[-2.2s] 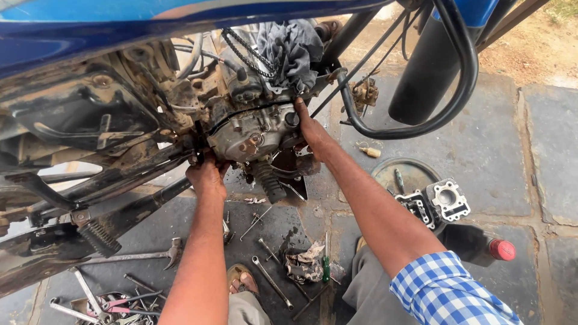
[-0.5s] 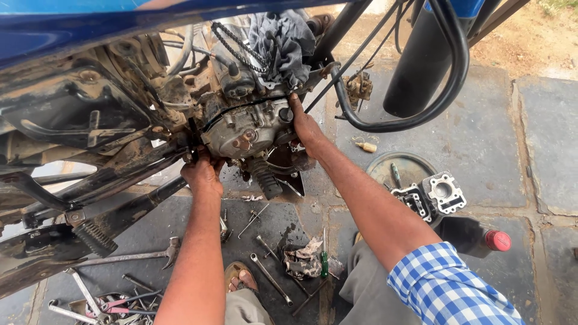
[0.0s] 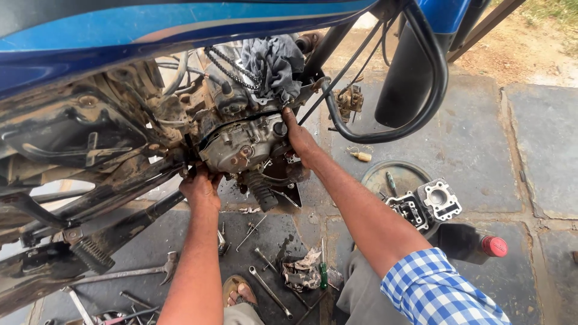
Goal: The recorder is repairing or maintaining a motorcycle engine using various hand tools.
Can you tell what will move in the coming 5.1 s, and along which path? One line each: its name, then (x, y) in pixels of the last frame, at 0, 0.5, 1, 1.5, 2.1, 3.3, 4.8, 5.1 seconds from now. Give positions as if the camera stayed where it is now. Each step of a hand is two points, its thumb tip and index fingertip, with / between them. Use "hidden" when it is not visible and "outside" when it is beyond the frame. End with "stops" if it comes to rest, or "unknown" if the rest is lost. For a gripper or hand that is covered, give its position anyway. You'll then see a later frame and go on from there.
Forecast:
grey metal engine clutch cover: (244, 145) (244, 145) (233, 132) stops
left hand: (202, 162)/(203, 165) (201, 162)/(207, 160) (234, 171)/(239, 174) (239, 162)/(236, 160) (245, 169)/(247, 167) (247, 175)/(246, 164) (264, 161)/(267, 167) (227, 169)/(245, 178)
right hand: (289, 109)/(279, 133) (288, 132)/(298, 137) (240, 187)/(245, 181) (238, 183)/(239, 185) (246, 196)/(265, 180) (247, 193)/(250, 177) (254, 189)/(254, 185) (248, 190)/(251, 186)

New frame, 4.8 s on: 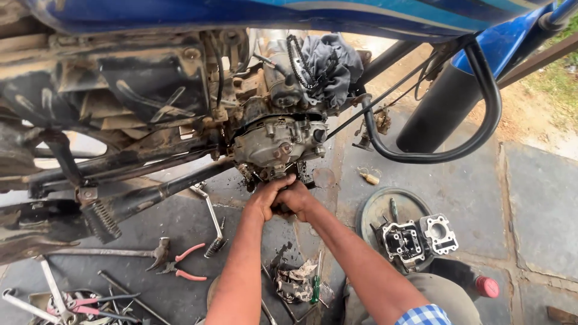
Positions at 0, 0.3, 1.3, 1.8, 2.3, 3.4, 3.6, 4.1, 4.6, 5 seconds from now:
black oil drain tray: (294, 180) (294, 180) (294, 180) (294, 180) (252, 183) (242, 172) (239, 172) (237, 171) (231, 173) (228, 176)
left hand: (291, 176)/(288, 181) (255, 176)/(265, 188) (256, 206)/(255, 216) (266, 198)/(263, 208) (285, 241)/(282, 247) (284, 245)/(283, 245) (285, 244)/(286, 244) stops
right hand: (274, 201)/(274, 196) (271, 200)/(272, 197) (293, 222)/(297, 220) (296, 223)/(299, 222) (290, 195)/(297, 200) (292, 182)/(297, 186) (290, 181)/(295, 185) (288, 181)/(293, 186) stops

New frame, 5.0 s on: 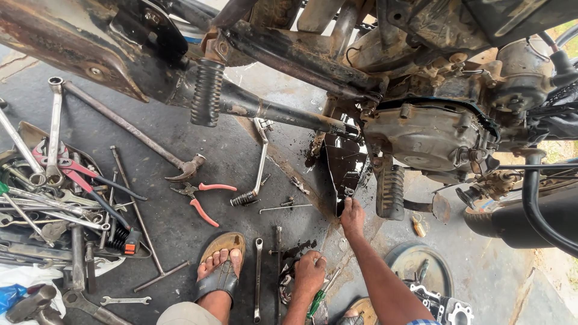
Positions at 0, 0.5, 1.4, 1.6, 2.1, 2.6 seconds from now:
black oil drain tray: (345, 162) (343, 163) (369, 182) stops
left hand: (323, 259)/(320, 258) (323, 258)/(320, 257) (324, 271)/(318, 270) (320, 275)/(312, 272) outside (335, 268)/(322, 251)
right hand: (349, 197)/(348, 205) (350, 197)/(347, 205) (356, 242)/(359, 244) (333, 273)/(334, 274) outside/(282, 293) (296, 269)/(293, 259)

